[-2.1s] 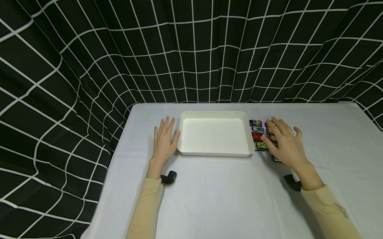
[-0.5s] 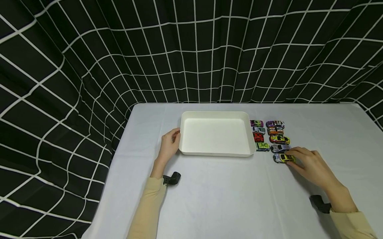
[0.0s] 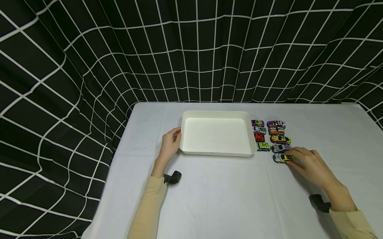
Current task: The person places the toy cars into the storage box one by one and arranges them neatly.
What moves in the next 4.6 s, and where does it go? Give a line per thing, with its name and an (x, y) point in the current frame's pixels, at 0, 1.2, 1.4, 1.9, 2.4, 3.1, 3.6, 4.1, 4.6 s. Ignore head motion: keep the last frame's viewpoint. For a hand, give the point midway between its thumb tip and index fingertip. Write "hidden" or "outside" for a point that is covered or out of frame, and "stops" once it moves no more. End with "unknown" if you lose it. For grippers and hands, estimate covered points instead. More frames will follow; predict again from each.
yellow and silver toy car: (284, 158) (260, 133) (254, 132) (241, 124) (229, 122) (211, 121) (201, 120) (196, 120) (193, 120)
right hand: (291, 159) (266, 136) (258, 133) (245, 125) (232, 122) (215, 122) (205, 121) (199, 121) (197, 120)

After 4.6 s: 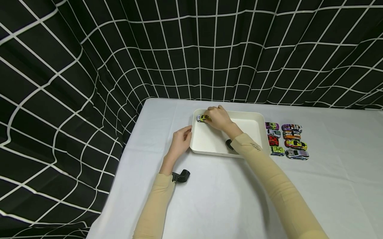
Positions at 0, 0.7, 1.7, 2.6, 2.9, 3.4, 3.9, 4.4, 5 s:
right hand: (208, 119) (212, 119) (243, 122) (275, 136) (285, 143) (295, 151) (300, 155) (304, 155) (302, 150)

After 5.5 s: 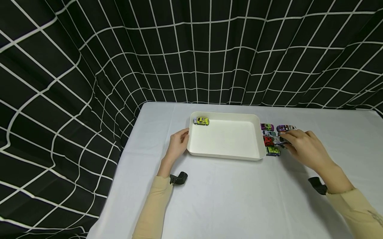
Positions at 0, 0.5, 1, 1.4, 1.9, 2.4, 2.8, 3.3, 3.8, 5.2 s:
gray toy car: (284, 142) (269, 134) (249, 129) (236, 127) (223, 126) (212, 127) (208, 127) (203, 128) (201, 127) (200, 127)
right hand: (287, 141) (273, 134) (254, 129) (240, 126) (227, 126) (217, 127) (212, 128) (208, 127) (204, 127) (204, 126)

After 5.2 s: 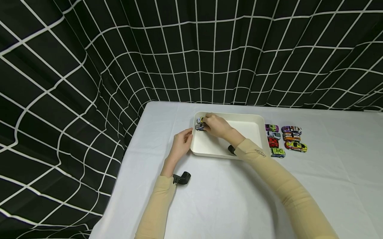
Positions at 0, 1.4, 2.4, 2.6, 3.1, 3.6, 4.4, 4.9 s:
yellow and red toy car: (296, 146) hidden (296, 145) (296, 145) (297, 145) (296, 144) (284, 131) (262, 125)
right hand: (208, 126) (289, 136) (300, 145) (300, 145) (301, 146) (300, 145) (286, 131) (266, 126)

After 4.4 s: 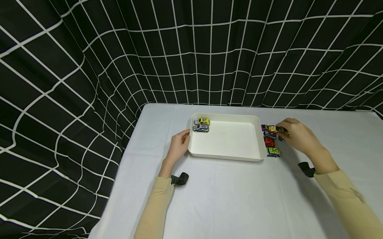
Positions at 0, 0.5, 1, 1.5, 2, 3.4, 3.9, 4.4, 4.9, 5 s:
yellow and red toy car: (279, 131) (258, 126) (238, 127) (222, 130) (212, 131) (200, 134) stops
right hand: (282, 131) (262, 126) (241, 128) (226, 131) (215, 132) (203, 135) (203, 136) (210, 131) (240, 128) (245, 128)

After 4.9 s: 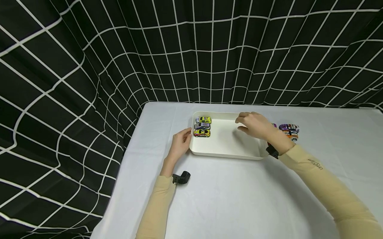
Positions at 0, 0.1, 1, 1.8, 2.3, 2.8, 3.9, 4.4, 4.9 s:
orange and white toy car: (290, 136) (290, 136) (290, 136) (290, 135) (290, 135) (289, 133) (262, 129) (248, 128) (235, 132)
right hand: (241, 126) (247, 126) (289, 133) (296, 134) (295, 135) (294, 134) (264, 129) (251, 128) (237, 132)

